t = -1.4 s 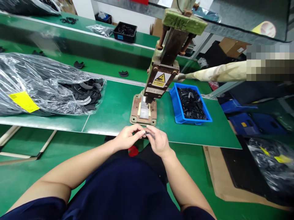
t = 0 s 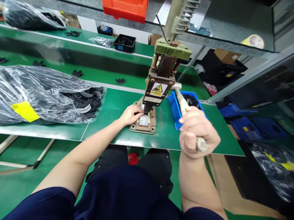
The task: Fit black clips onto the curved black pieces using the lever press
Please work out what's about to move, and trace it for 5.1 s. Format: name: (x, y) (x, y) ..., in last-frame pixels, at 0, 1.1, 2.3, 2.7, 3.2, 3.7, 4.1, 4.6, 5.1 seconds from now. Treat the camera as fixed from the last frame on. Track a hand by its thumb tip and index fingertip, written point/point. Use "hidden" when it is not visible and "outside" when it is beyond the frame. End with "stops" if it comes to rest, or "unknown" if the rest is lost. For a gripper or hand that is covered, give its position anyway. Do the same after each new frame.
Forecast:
tape-wrapped press lever: (186, 110) (179, 111) stops
curved black piece: hidden hidden (127, 114) (135, 110) (140, 111) (141, 109) (141, 111) stops
left hand: (143, 114)/(143, 114) (88, 99)/(90, 95) (128, 117)/(129, 113) (140, 110)/(133, 113) (145, 111)/(144, 111) (145, 111)/(142, 114) (144, 111)/(140, 116) (147, 111)/(142, 115) (121, 116)/(118, 112)
right hand: (185, 131)/(186, 137) (170, 135)/(173, 139) (171, 137)/(171, 139) (172, 137)/(173, 140) (172, 137)/(173, 140) (173, 137)/(173, 139) (172, 136)/(173, 140) stops

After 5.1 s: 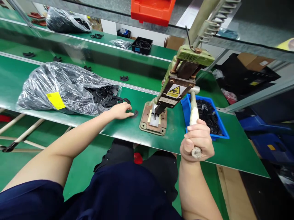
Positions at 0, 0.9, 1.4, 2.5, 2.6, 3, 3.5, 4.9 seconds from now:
tape-wrapped press lever: (194, 115) (192, 114) (193, 115) (194, 115) (193, 115) (237, 84) (246, 90) (246, 90)
curved black piece: (155, 114) (155, 114) (155, 114) (155, 114) (155, 114) (154, 114) (157, 129) (142, 116)
curved black piece: (135, 114) (145, 110) (149, 111) (150, 112) (150, 112) (149, 114) (149, 129) hidden
left hand: (133, 114)/(131, 110) (147, 111)/(142, 108) (152, 111)/(149, 111) (154, 114)/(149, 112) (154, 113)/(149, 113) (152, 112)/(147, 114) (156, 127)/(148, 128) (148, 114)/(143, 117)
right hand: (187, 138)/(187, 143) (187, 138)/(188, 143) (186, 139)/(188, 143) (189, 140)/(188, 144) (188, 139)/(187, 144) (235, 104)/(287, 80) (153, 130)/(154, 130) (164, 134)/(165, 128)

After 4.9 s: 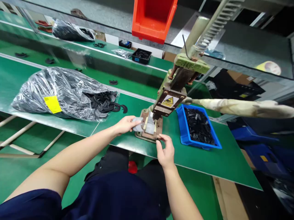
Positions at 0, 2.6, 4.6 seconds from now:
curved black piece: (137, 123) hidden (127, 86)
left hand: (143, 121)/(139, 124) (168, 206)/(151, 201) (147, 121)/(149, 121)
right hand: (158, 142)/(160, 135) (202, 126)/(205, 124) unknown

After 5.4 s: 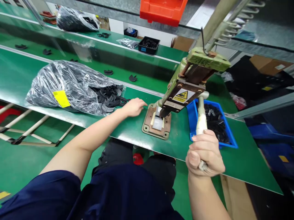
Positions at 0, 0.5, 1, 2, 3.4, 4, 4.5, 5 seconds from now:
curved black piece: (133, 104) (134, 103) (148, 115) (158, 116) (161, 117) stops
curved black piece: hidden hidden hidden hidden hidden (129, 98) (134, 99) (141, 106)
left hand: (143, 108)/(147, 106) (135, 108)/(136, 103) (152, 109)/(146, 113) (162, 115)/(158, 117) (126, 101)/(125, 98) (129, 92)/(129, 92) (135, 102)/(131, 97) (141, 109)/(142, 102)

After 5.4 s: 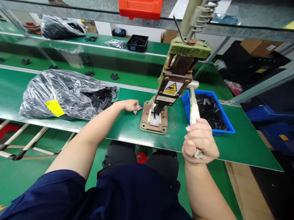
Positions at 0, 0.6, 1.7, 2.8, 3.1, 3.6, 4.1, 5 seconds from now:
tape-wrapped press lever: (194, 112) (194, 112) (194, 112) (246, 82) stops
curved black piece: (154, 113) (154, 113) (154, 113) (149, 121) (155, 131) (154, 130) (153, 129) (139, 84)
curved black piece: (138, 109) (148, 111) (149, 110) (142, 122) (145, 130) (146, 129) (149, 135) hidden
small black clip: hidden hidden hidden (154, 124) (159, 133) (159, 133) hidden hidden
left hand: (138, 112)/(137, 109) (153, 110)/(148, 111) (154, 111)/(148, 110) (148, 118)/(140, 120) (153, 127)/(146, 128) (155, 126)/(148, 127) (153, 130)/(143, 133) (142, 86)/(139, 87)
right hand: (186, 139)/(188, 144) (186, 140)/(187, 144) (187, 141)/(187, 144) (159, 124)/(163, 117) (150, 132)/(152, 130) (153, 133)/(153, 130) (153, 138)/(151, 135) (172, 134)/(171, 131)

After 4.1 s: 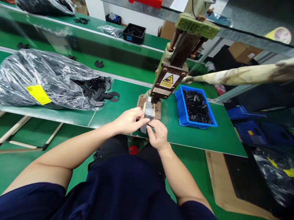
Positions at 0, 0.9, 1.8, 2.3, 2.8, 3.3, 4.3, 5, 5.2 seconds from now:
curved black piece: (149, 119) (136, 74) (134, 73) stops
small black clip: hidden hidden hidden hidden hidden hidden (159, 131) (153, 134) (151, 133)
left hand: (148, 120)/(139, 122) (138, 78)/(136, 79) (138, 83)/(136, 81) (138, 82)/(137, 79) (137, 91)/(134, 94) (136, 108)/(135, 106) (151, 134)/(154, 126) (151, 134)/(150, 134) (152, 137)/(150, 134)
right hand: (148, 128)/(146, 126) (165, 126)/(164, 123) (163, 126)/(162, 124) (163, 126)/(162, 125) (175, 126)/(172, 125) (203, 115)/(207, 113) (159, 134)/(160, 132) (154, 135)/(152, 131) (154, 135)/(150, 130)

